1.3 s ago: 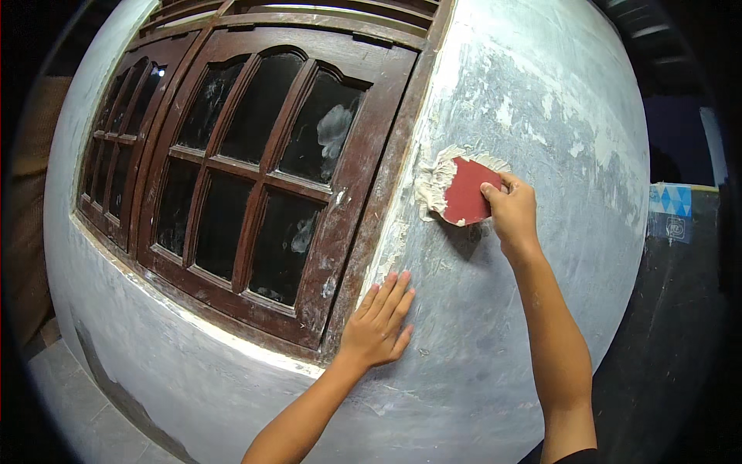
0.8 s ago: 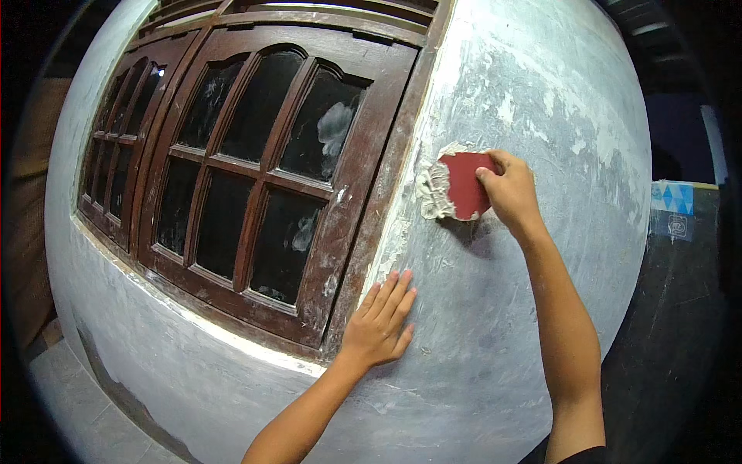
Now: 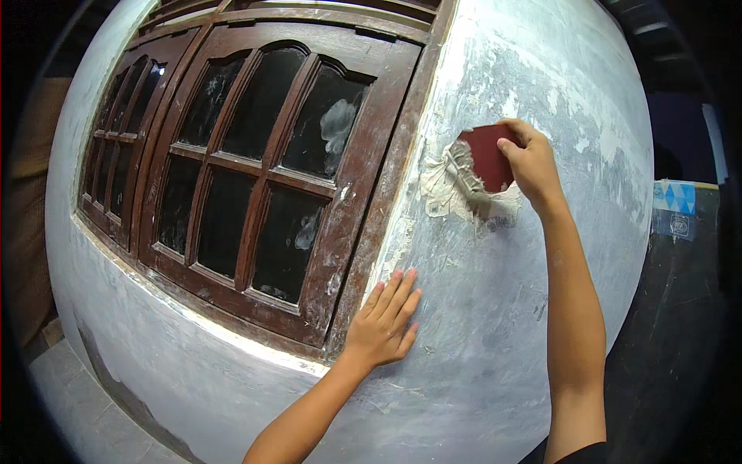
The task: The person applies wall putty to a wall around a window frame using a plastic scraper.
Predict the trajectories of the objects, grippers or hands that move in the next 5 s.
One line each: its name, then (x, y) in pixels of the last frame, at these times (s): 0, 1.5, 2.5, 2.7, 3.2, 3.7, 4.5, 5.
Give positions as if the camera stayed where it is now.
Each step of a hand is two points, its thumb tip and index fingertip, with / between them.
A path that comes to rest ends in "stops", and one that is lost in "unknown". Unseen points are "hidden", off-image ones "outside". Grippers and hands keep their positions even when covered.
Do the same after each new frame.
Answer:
red plastic scraper: (482, 160) (465, 155) (468, 145) (471, 143) (484, 124) (487, 143) (481, 159) (488, 196)
right hand: (494, 147)/(487, 133) (481, 134)/(474, 118) (485, 125)/(477, 107) (484, 125)/(475, 107) (492, 108)/(483, 91) (498, 125)/(488, 107) (498, 135)/(490, 120) (509, 187)/(505, 180)

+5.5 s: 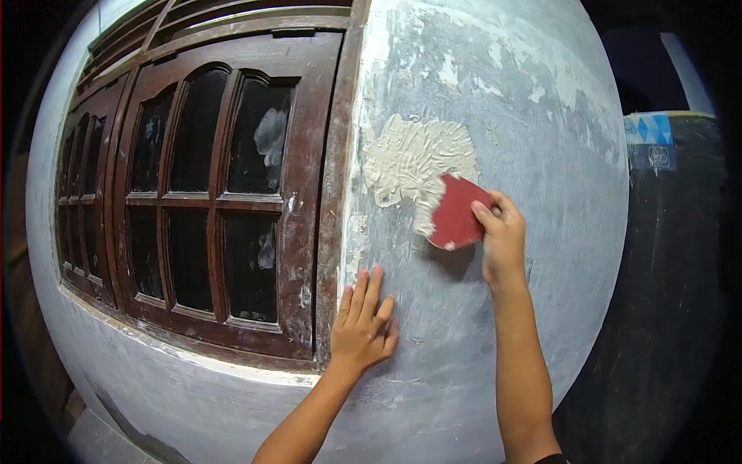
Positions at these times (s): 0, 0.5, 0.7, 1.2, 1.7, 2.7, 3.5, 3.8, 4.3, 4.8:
red plastic scraper: (452, 212) (452, 203) (483, 193) (453, 190) (480, 179) (483, 155) (465, 155) (491, 139) (483, 151) (470, 138)
right hand: (473, 203)/(472, 195) (473, 186)/(470, 179) (499, 178)/(496, 169) (469, 173)/(466, 162) (494, 160)/(490, 151) (489, 135)/(482, 127) (473, 133)/(464, 122) (502, 118)/(497, 108) (496, 129)/(489, 121) (485, 116)/(478, 107)

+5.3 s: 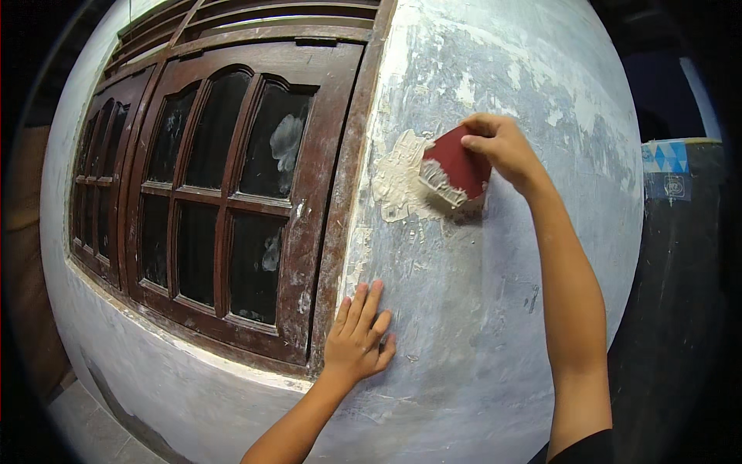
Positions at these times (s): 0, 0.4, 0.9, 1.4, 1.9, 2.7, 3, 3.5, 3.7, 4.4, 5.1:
red plastic scraper: (454, 166) (470, 159) (467, 146) (519, 146) (535, 184) (532, 352) (549, 392) (534, 421) (531, 427) (524, 449) (521, 446)
right hand: (467, 140)/(460, 130) (479, 133)/(472, 122) (475, 123)/(470, 113) (532, 124)/(527, 116) (556, 185)/(557, 180) (546, 358)/(550, 356) (563, 396)/(566, 395) (547, 425)/(544, 424) (542, 430)/(540, 429) (533, 451)/(534, 452) (529, 444)/(531, 446)

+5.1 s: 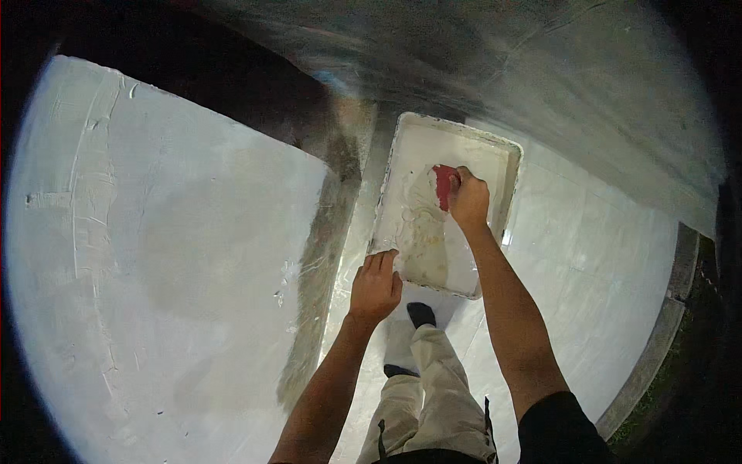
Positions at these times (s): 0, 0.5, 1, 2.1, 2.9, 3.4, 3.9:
red plastic scraper: (442, 187) (435, 188) (437, 195) (428, 384) hidden hidden hidden
left hand: (393, 276)/(393, 252) (385, 283)/(383, 259) (373, 284)/(368, 259) (239, 455)/outside unknown
right hand: (451, 178)/(455, 175) (446, 178)/(448, 176) (454, 185)/(448, 181) (528, 412)/(599, 347) unknown

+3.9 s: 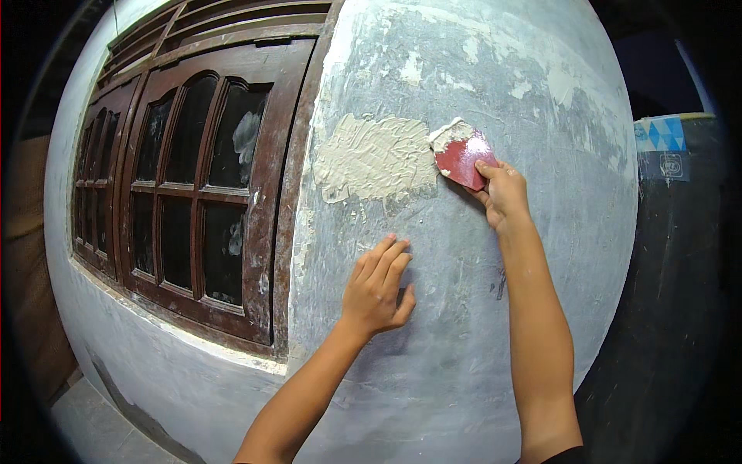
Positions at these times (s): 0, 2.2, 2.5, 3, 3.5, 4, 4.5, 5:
red plastic scraper: (463, 155) (474, 150) (472, 166) (487, 175) (481, 138) (463, 146) (486, 141) (503, 154)
right hand: (477, 159)/(477, 158) (494, 150)/(492, 143) (486, 164)/(484, 166) (503, 168)/(504, 174) (496, 125)/(491, 123) (476, 128)/(472, 123) (501, 122)/(495, 119) (519, 141)/(512, 136)

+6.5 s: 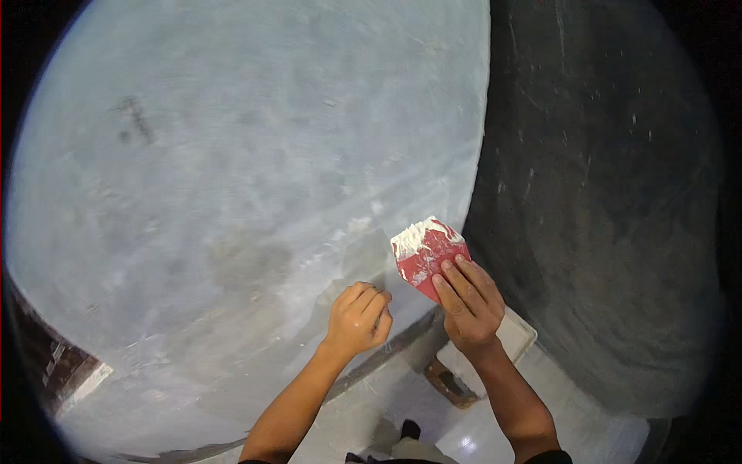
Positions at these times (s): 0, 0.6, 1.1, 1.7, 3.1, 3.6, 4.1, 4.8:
red plastic scraper: (430, 256) (442, 301) (453, 350) (467, 325) (459, 320) (447, 294) (446, 278) (437, 274)
left hand: (382, 307)/(386, 301) (398, 322)/(405, 311) (395, 360)/(402, 349) (407, 352)/(413, 338) (388, 350)/(393, 336) (388, 318)/(391, 300) (390, 314)/(393, 304) (383, 326)/(385, 319)
right hand: (442, 288)/(435, 276) (444, 321)/(443, 307) (455, 353)/(459, 348) (471, 322)/(473, 324) (467, 319)/(467, 316) (454, 304)/(456, 294) (455, 287)/(451, 276) (444, 282)/(437, 276)

